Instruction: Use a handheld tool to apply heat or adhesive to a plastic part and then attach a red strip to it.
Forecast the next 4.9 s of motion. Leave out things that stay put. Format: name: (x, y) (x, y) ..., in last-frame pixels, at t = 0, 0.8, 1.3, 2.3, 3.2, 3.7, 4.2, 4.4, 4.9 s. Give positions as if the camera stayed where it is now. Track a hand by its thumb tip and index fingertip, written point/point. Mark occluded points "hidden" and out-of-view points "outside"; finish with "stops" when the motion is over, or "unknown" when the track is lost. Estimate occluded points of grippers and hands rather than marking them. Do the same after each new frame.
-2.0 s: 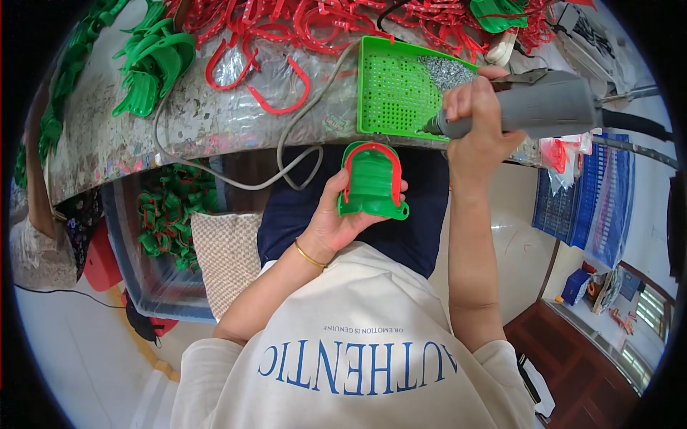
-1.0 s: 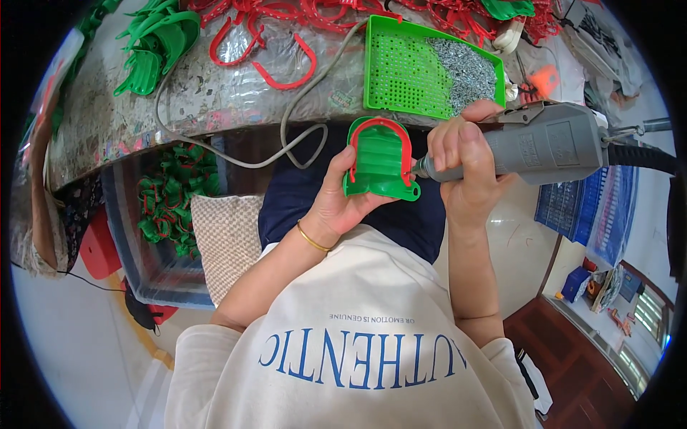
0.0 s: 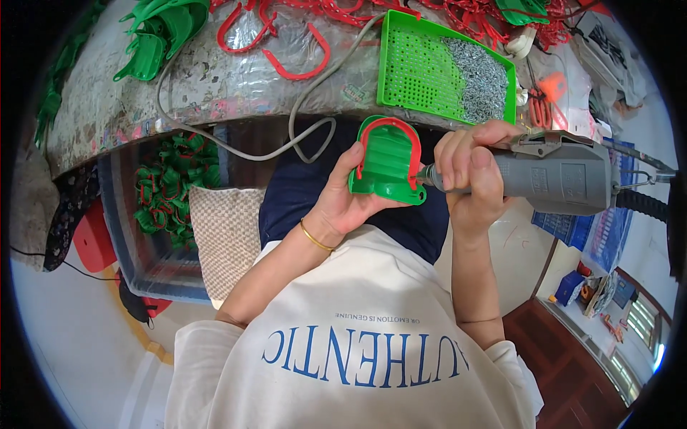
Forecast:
gray electric screwdriver: (526, 174) (540, 71) (531, 66) (513, 157) (473, 167) hidden hidden hidden hidden
green plastic part with red strip attached: (388, 161) (388, 165) (386, 166) (382, 172) (379, 170) (279, 174) hidden hidden hidden
left hand: (356, 138)/(399, 139) (359, 146)/(397, 136) (355, 145)/(398, 139) (362, 138)/(404, 140) (362, 140)/(399, 139) (243, 171)/(287, 143) (174, 178)/(162, 164) (165, 103)/(144, 90) (167, 85)/(154, 79)
right hand: (478, 150)/(476, 126) (477, 60)/(485, 52) (475, 58)/(483, 50) (427, 112)/(429, 83) (409, 131)/(417, 111) (602, 76)/(589, 37) (581, 42)/(579, 38) (577, 35)/(577, 28) (568, 37)/(577, 26)

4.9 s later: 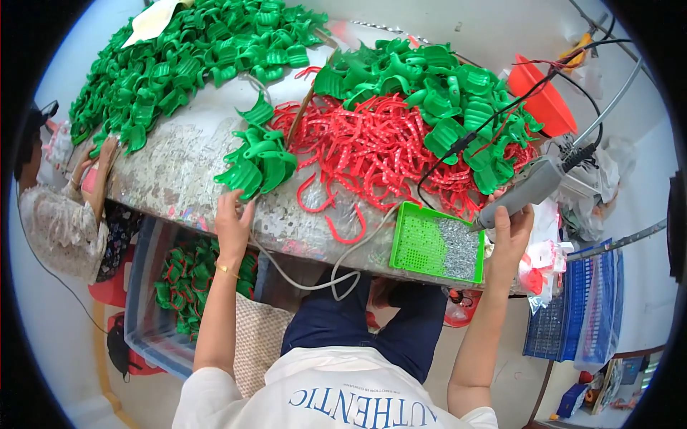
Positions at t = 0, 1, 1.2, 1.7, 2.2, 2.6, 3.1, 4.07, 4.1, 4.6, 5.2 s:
gray electric screwdriver: (524, 193) (489, 170) stops
green curved plastic part: (242, 177) (242, 177) (236, 167) (267, 209) (350, 273) (350, 305) (335, 280) (341, 283) (344, 283) (360, 294) (367, 310)
red U-shaped plastic strip: (348, 237) (348, 237) (348, 237) (348, 237) (348, 237) (348, 237) (348, 237) (349, 273) (348, 274) (354, 284) (362, 301)
left hand: (250, 204)/(242, 194) (242, 173)/(240, 139) (225, 170)/(215, 153) (247, 201)/(247, 190) (301, 252)/(311, 242) (325, 288)/(363, 281) (355, 303)/(333, 242) (313, 272)/(353, 270) (313, 272)/(354, 269) (335, 284)/(362, 277) (351, 306)/(366, 296)
right hand: (501, 207)/(512, 192) (506, 206)/(520, 192) (506, 215)/(520, 202) (395, 257)/(399, 233) (371, 263)/(368, 251) (343, 288)/(336, 271) (354, 253)/(350, 224) (369, 265)/(373, 255) (368, 275)/(373, 265) (383, 299)/(385, 287) (386, 309)/(391, 303)

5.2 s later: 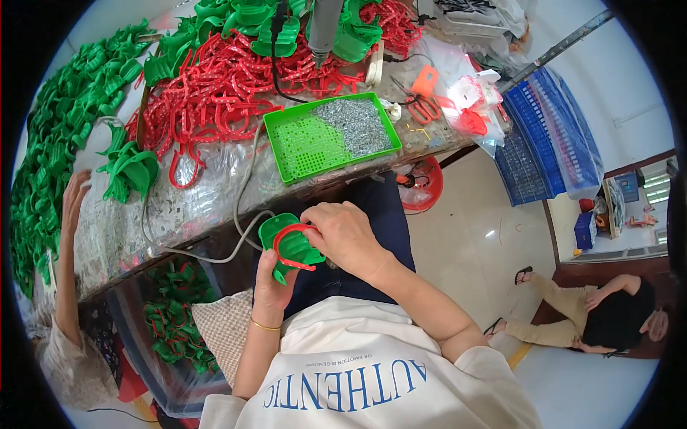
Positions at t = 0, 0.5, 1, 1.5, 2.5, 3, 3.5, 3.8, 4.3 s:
gray electric screwdriver: (325, 24) (325, 24) (325, 24) (325, 24) (325, 24) (325, 24) (325, 24) (325, 24) (355, 28)
green curved plastic part: (290, 243) (291, 240) (292, 243) (299, 243) (303, 246) (302, 253) (300, 231) (294, 231) (306, 220)
red U-shaped plastic strip: (282, 238) (290, 234) (309, 230) (307, 229) (297, 232) (292, 229) (290, 204) (282, 203) (296, 195)
left hand: (268, 250)/(287, 231) (261, 242)/(297, 220) (270, 255)/(284, 217) (283, 259)/(286, 213) (306, 262)/(291, 215) (278, 265)/(296, 216) (264, 238)/(297, 200) (266, 235)/(306, 205) (278, 222)/(320, 204)
right hand: (308, 232)/(310, 222) (325, 218)/(322, 212) (322, 224)/(319, 220) (320, 223)/(320, 219) unknown

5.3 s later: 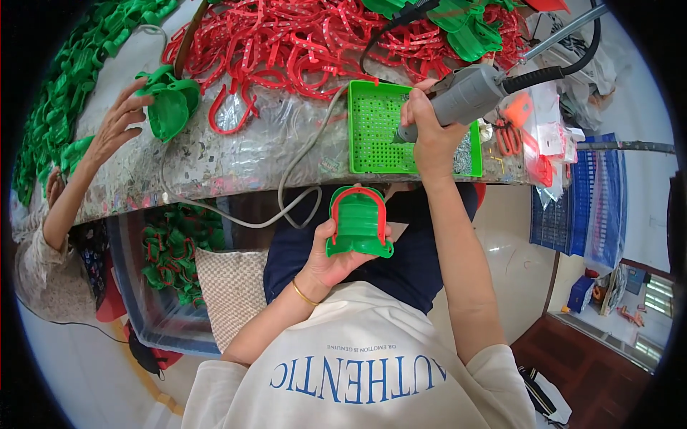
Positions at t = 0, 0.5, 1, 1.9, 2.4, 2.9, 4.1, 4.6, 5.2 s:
gray electric screwdriver: (456, 102) (457, 106) (463, 108) (456, 146) (453, 161) (496, 127) (460, 100) (487, 120) (466, 190)
left hand: (331, 218)/(363, 191) (328, 217)/(369, 199) (328, 217)/(364, 194) (332, 221)/(375, 205) (329, 225)/(365, 195) (330, 224)/(359, 195) (316, 218)/(362, 203) (321, 213)/(368, 205) (322, 215)/(367, 205)
right hand: (412, 91)/(419, 85) (414, 94)/(420, 90) (419, 93)/(423, 87) (396, 139)/(397, 127) (391, 149)/(395, 146) (446, 106)/(446, 94) (419, 88)/(423, 86) (442, 97)/(451, 87) (409, 184)/(410, 170)

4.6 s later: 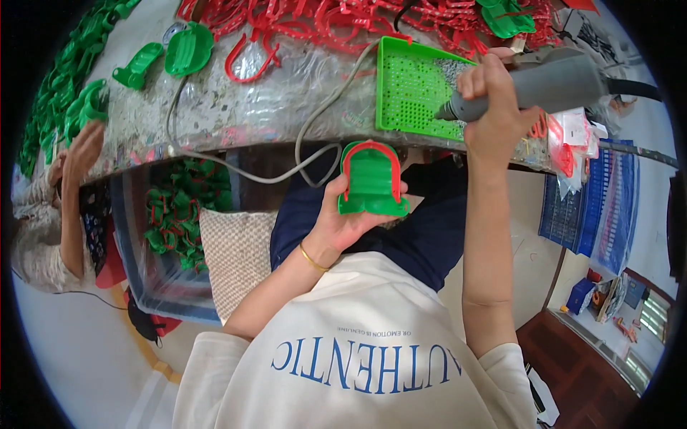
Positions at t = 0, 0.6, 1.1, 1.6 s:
gray electric screwdriver: (528, 88) (507, 154) (506, 165) (546, 149)
right hand: (482, 58)/(491, 51) (447, 140)/(448, 126) (442, 151)/(443, 137) (497, 126)/(494, 109)

